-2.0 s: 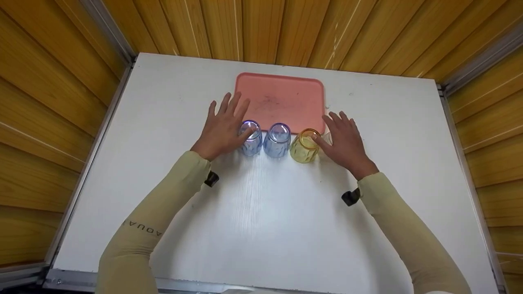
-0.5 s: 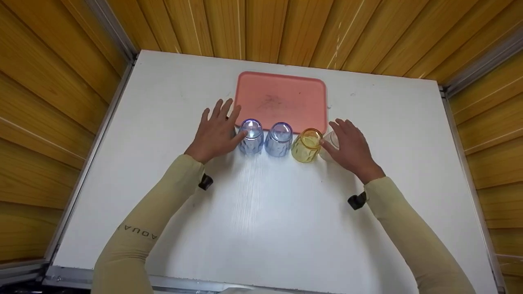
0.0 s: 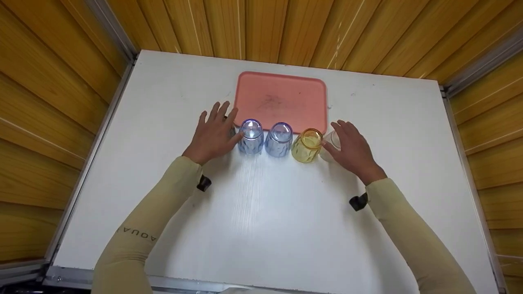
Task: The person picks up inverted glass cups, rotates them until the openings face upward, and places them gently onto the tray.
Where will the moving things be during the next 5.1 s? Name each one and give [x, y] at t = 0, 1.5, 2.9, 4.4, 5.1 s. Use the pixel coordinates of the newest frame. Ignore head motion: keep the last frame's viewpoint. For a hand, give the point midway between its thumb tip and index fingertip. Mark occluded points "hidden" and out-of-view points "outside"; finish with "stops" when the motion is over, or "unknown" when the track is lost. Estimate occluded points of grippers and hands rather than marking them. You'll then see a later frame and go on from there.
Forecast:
right hand: [331, 136] [335, 139] [337, 139] [341, 139] [343, 138]

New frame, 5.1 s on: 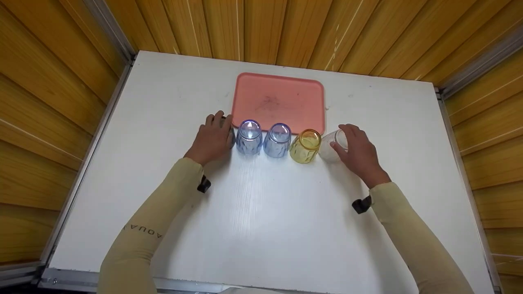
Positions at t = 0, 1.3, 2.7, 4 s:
clear colorless glass cup: [333, 145] [336, 139] [337, 132] [338, 125]
right hand: [341, 138] [341, 134] [343, 131] [345, 127]

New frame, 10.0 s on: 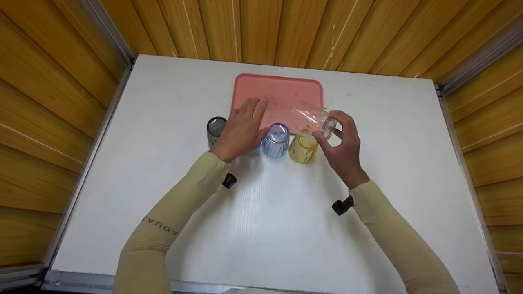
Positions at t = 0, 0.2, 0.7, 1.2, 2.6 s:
clear colorless glass cup: [314, 120] [313, 120] [310, 120] [304, 120] [296, 124]
left hand: [273, 119] [275, 118] [280, 120] [283, 121] [289, 125]

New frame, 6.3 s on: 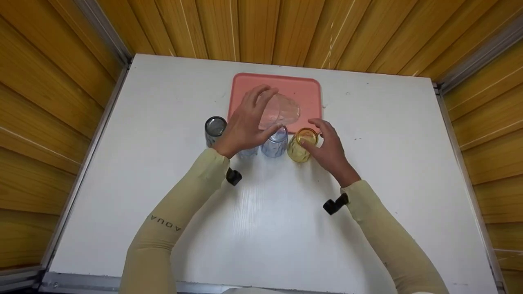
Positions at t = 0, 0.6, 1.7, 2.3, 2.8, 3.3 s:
clear colorless glass cup: [279, 110] [274, 109] [266, 108] [261, 106] [257, 105] [255, 104]
left hand: [285, 110] [282, 108] [276, 107] [273, 105] stops

